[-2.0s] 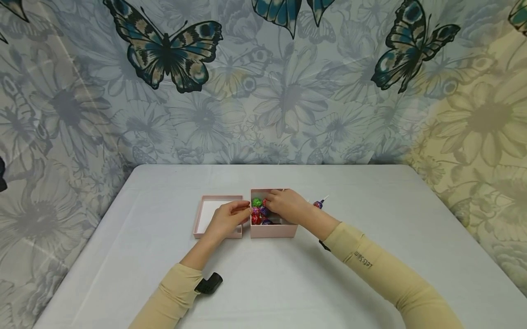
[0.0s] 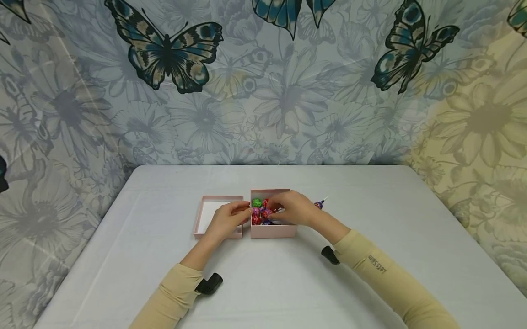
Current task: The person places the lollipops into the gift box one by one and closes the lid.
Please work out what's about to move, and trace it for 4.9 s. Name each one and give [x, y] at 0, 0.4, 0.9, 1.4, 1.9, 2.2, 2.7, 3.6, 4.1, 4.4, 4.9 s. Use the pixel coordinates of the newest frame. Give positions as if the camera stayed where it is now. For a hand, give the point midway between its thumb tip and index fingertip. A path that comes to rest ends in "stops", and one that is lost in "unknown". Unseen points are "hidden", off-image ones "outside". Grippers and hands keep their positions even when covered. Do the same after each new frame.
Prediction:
purple-wrapped lollipop: [319, 205] [319, 205] [319, 205] [319, 205] [319, 205] [319, 205] [319, 205] [317, 206] [318, 201] [316, 196] [315, 194]
right hand: [274, 216] [275, 218] [275, 214] [288, 201] [309, 191] [320, 192] [331, 194] [325, 207] [323, 203] [323, 199] [322, 195]

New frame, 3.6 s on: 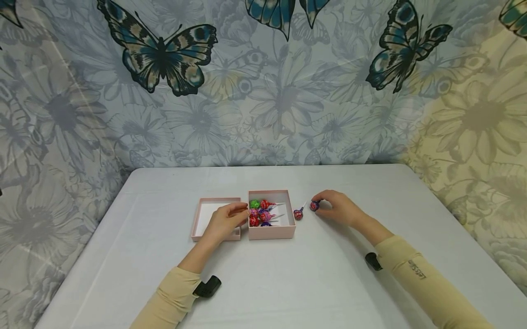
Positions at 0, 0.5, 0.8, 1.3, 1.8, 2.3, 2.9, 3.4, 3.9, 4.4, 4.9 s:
purple-wrapped lollipop: [315, 207] [315, 201] [313, 196] [311, 194] [298, 186] [273, 193] [271, 204] stops
right hand: [323, 207] [321, 203] [320, 199] [319, 196] [306, 186] [281, 194] [274, 207] [272, 208] [272, 208] [278, 198] [296, 188]

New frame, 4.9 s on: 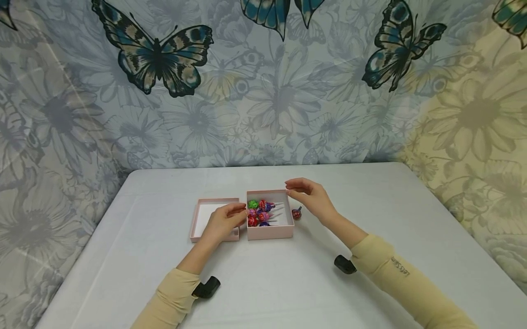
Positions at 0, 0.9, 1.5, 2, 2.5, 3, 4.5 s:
red-wrapped lollipop: [296, 214] [296, 214] [296, 214] [296, 214] [297, 211] [299, 201] [263, 216]
right hand: [294, 188] [313, 196] [307, 208] [303, 215] [304, 213] [305, 203] [271, 220]

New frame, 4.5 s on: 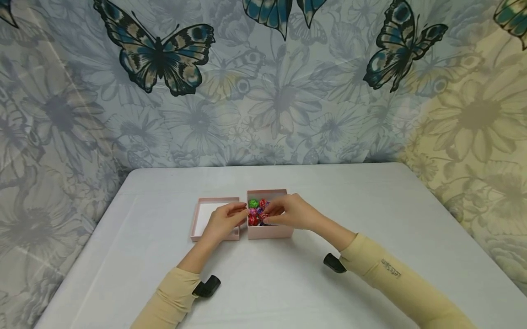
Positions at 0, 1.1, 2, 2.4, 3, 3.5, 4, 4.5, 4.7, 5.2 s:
left hand: [255, 209] [254, 208] [255, 209] [255, 208] [263, 205] [254, 203] [215, 203] [201, 209] stops
right hand: [272, 220] [272, 220] [297, 203] [296, 206] [303, 202] [304, 184] [260, 199] [240, 210] stops

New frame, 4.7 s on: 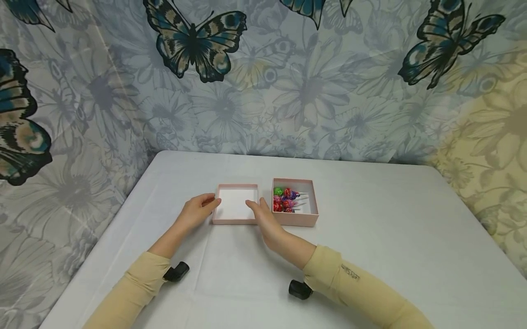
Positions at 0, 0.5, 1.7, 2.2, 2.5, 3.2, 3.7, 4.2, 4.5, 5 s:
pink gift box lid: [236, 204] [233, 202] [276, 188] [283, 185] [284, 183] [279, 184] [287, 178] [290, 181] [290, 181] [295, 173]
left hand: [223, 197] [221, 197] [259, 183] [265, 182] [263, 176] [259, 178] [268, 175] [272, 181] [271, 180] [279, 179]
right hand: [262, 201] [259, 200] [308, 187] [318, 181] [319, 179] [315, 184] [322, 175] [321, 181] [321, 181] [327, 181]

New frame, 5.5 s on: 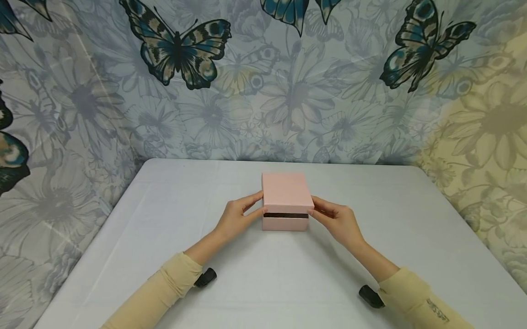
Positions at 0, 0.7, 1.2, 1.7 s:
left hand: [273, 200] [272, 207] [273, 212] [279, 198]
right hand: [317, 204] [317, 211] [314, 214] [305, 196]

